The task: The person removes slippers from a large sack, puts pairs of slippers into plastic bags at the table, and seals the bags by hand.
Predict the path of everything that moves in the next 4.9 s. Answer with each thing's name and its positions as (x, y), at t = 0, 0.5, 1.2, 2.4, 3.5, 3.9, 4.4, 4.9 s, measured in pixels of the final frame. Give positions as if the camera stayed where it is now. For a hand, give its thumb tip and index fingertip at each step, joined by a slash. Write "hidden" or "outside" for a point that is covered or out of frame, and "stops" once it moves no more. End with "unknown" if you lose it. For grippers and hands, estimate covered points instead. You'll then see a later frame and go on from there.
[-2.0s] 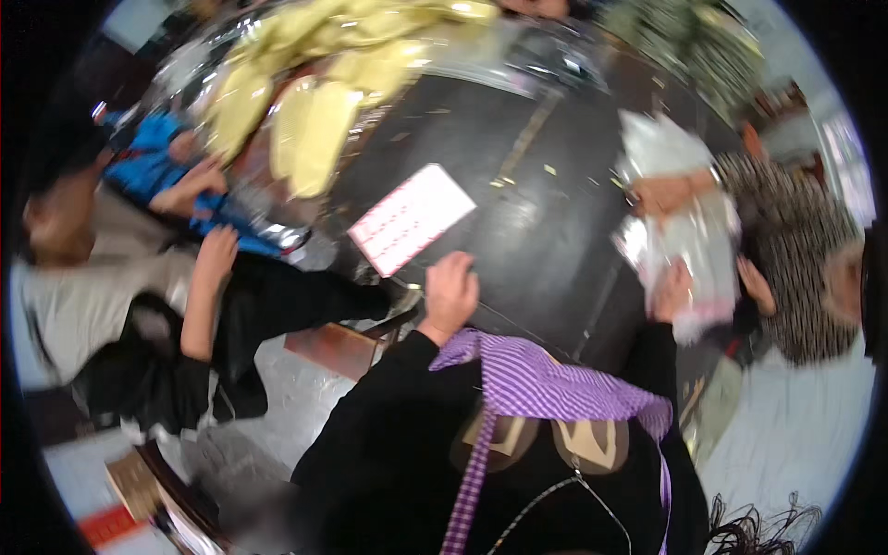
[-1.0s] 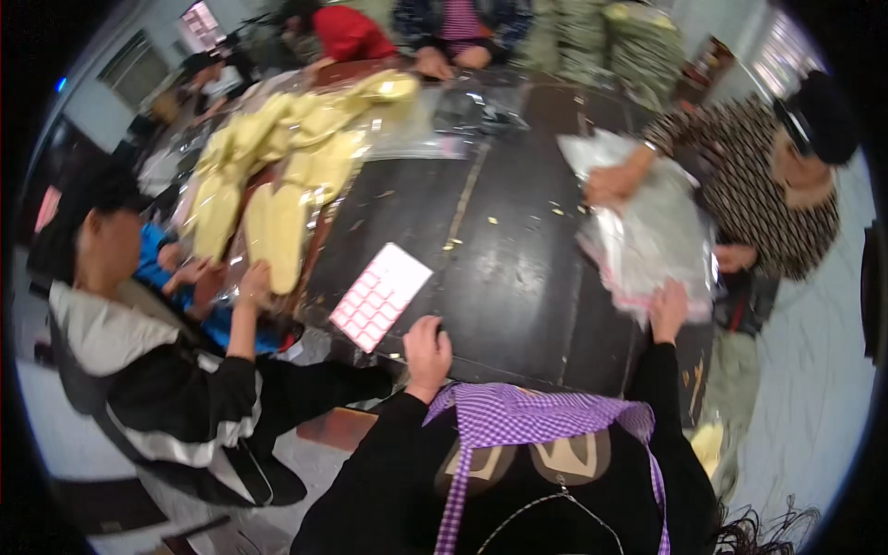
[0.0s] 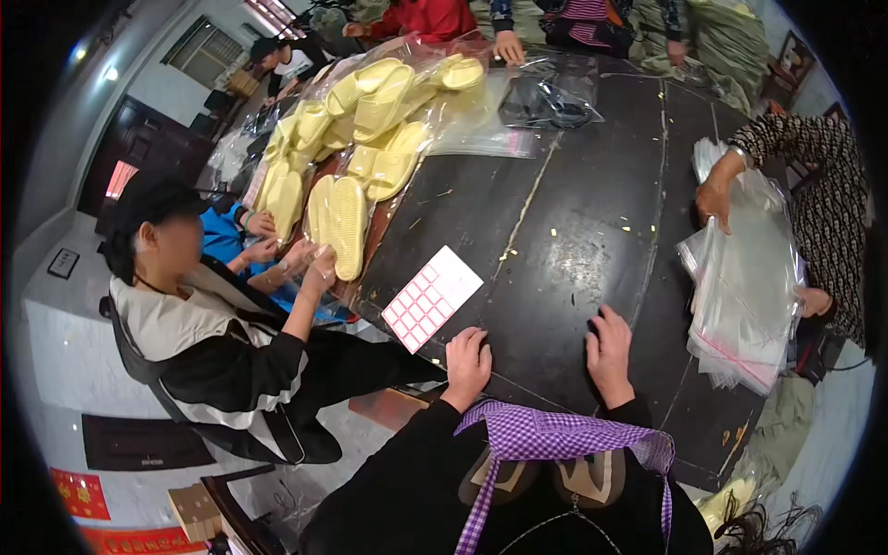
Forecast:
left hand: (487, 346)/(485, 333) (482, 341)/(480, 327) (479, 331)/(477, 318) (138, 451)/(114, 293) (505, 347)/(504, 345) (494, 225)/(495, 221) (524, 223)/(521, 213) (555, 336)/(557, 322)
right hand: (597, 334)/(602, 319) (584, 326)/(589, 310) (590, 324)/(591, 313) (604, 324)/(603, 318) (604, 325)/(602, 316) (627, 287)/(628, 277) (648, 272)/(648, 262) (651, 271)/(651, 261)

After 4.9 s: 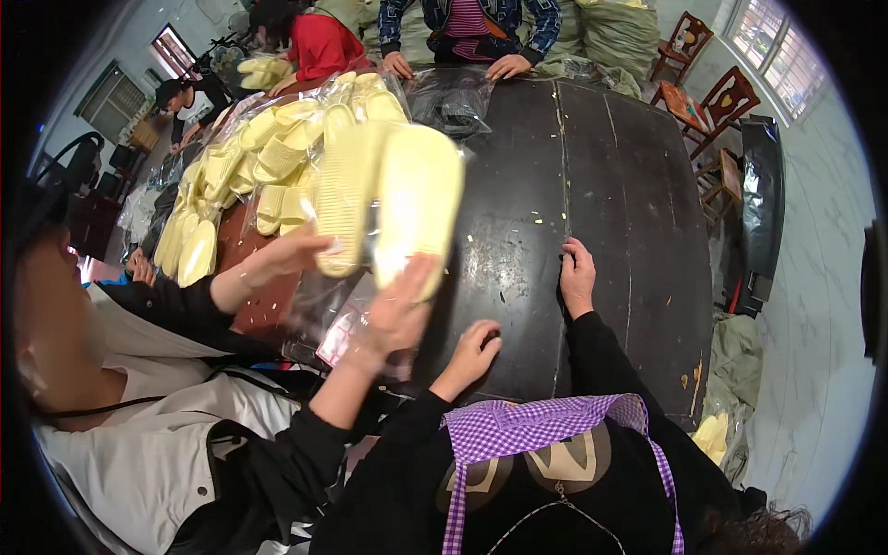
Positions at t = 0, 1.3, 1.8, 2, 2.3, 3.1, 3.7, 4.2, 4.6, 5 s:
clear plastic bag with a pair of yellow slippers: (384, 226) (507, 262) (505, 260) (510, 265) (502, 285) (531, 174) (592, 131) (549, 293) (542, 303) (544, 295)
left hand: (492, 337)/(490, 323) (415, 304)/(403, 292) (419, 294)/(426, 290) (432, 293)/(436, 289) (437, 292)/(435, 275) (411, 199)/(421, 191) (499, 144)/(509, 146) (480, 354)/(494, 344) (461, 364)/(460, 348) (477, 368)/(480, 374)
right hand: (567, 255)/(565, 247) (543, 353)/(560, 319) (489, 272)/(475, 232) (452, 255)/(419, 235) (458, 243)/(448, 243) (647, 104)/(640, 106) (726, 168)/(718, 159) (618, 361)/(618, 350) (618, 374)/(620, 362) (504, 382)/(504, 375)

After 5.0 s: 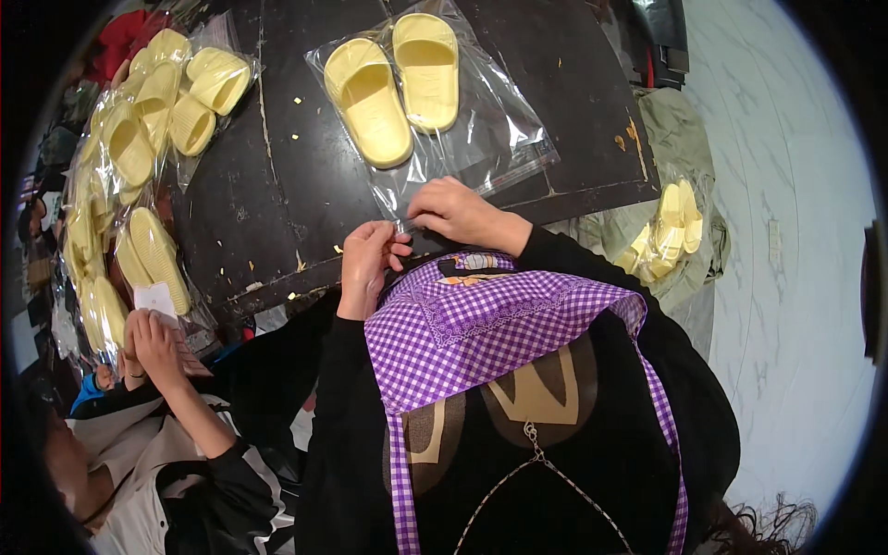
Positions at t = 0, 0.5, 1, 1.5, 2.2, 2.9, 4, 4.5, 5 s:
right hand: (422, 222)/(417, 215) (405, 225)/(409, 219) (409, 231)/(413, 223) (407, 229)/(410, 221) (406, 231)/(409, 222) (410, 236)/(413, 228) (411, 232)/(413, 225) (405, 241)/(409, 233) (401, 238)/(403, 226)

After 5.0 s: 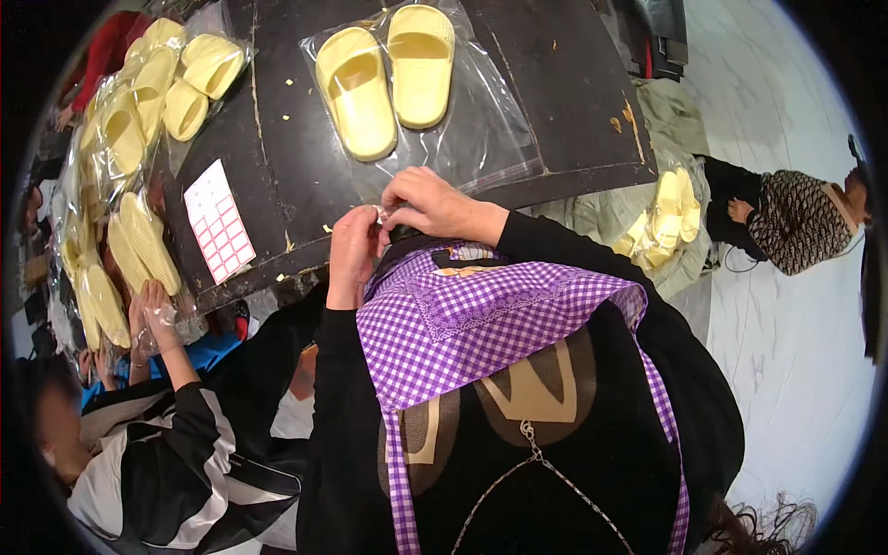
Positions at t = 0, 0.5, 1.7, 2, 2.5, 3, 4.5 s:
clear plastic bag with a pair of yellow slippers: (411, 104) (410, 102) (410, 106) (406, 98) (421, 93) stops
left hand: (369, 210)/(384, 215) (373, 212)/(388, 211) (371, 202)/(378, 211) (373, 201)/(376, 214) (372, 196)/(371, 215) (377, 188)/(376, 205) (369, 192)/(370, 208)
right hand: (392, 219)/(394, 206) (393, 211)/(395, 202) (390, 210)/(394, 203) (386, 214)/(385, 205) (381, 209)/(384, 199) (385, 204)/(386, 194) (373, 204)/(376, 200)

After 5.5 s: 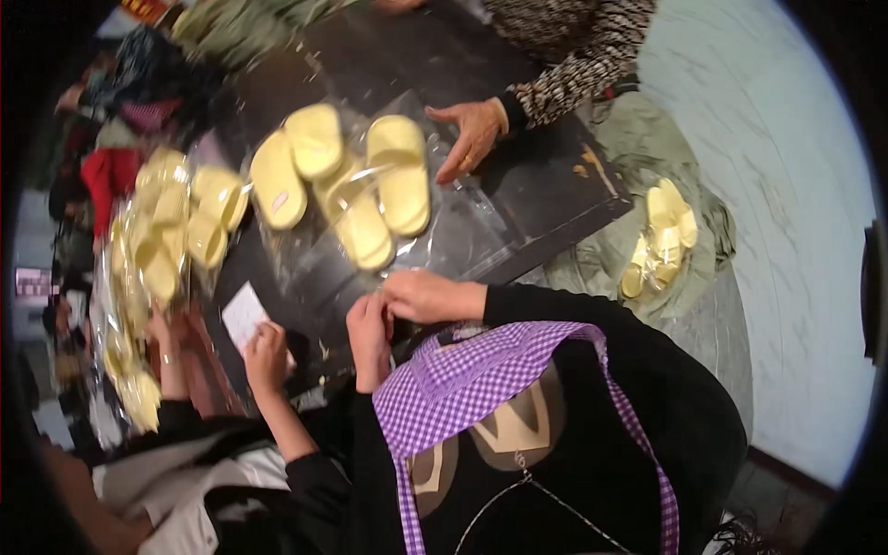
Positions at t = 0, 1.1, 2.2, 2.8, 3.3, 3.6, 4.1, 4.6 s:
left hand: (359, 296)/(367, 303) (372, 284)/(384, 290) (380, 278)/(377, 269) (384, 279)/(383, 273) (386, 278)/(385, 276) (388, 280)/(388, 277) (388, 283)/(389, 280) (341, 300)/(340, 297)
right hand: (391, 309)/(392, 302) (390, 288)/(387, 278) (391, 282)/(393, 283) (396, 273)/(395, 277) (390, 278)/(391, 280) (391, 280)/(397, 284) (394, 280)/(400, 288) (508, 186)/(516, 193)

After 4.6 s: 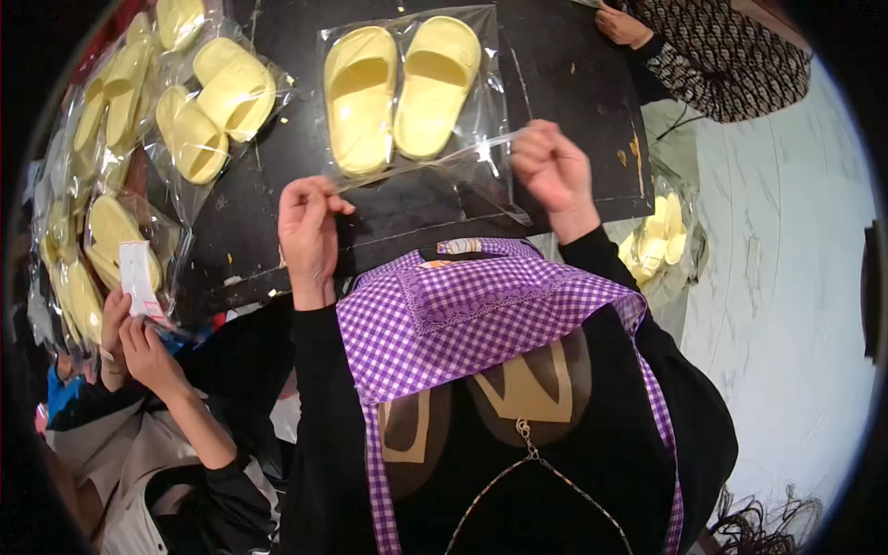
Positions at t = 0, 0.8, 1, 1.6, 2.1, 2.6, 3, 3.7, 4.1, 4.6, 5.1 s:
left hand: (320, 191)/(320, 188) (309, 225)/(292, 195) (312, 233)/(307, 195) (333, 231)/(336, 217) (344, 233)/(349, 225) (340, 207)/(335, 197) (346, 206)/(331, 192) (345, 221)/(345, 210) (403, 243)/(402, 209) (377, 262)/(369, 221) (356, 227)/(338, 202)
right hand: (552, 129)/(558, 140) (581, 291)/(587, 292) (573, 271)/(579, 269) (500, 196)/(483, 176) (519, 172)/(519, 173) (514, 171)/(521, 174) (472, 193)/(471, 178) (478, 220)/(487, 175) (445, 236)/(441, 187) (495, 226)/(505, 181) (531, 167)/(542, 152)

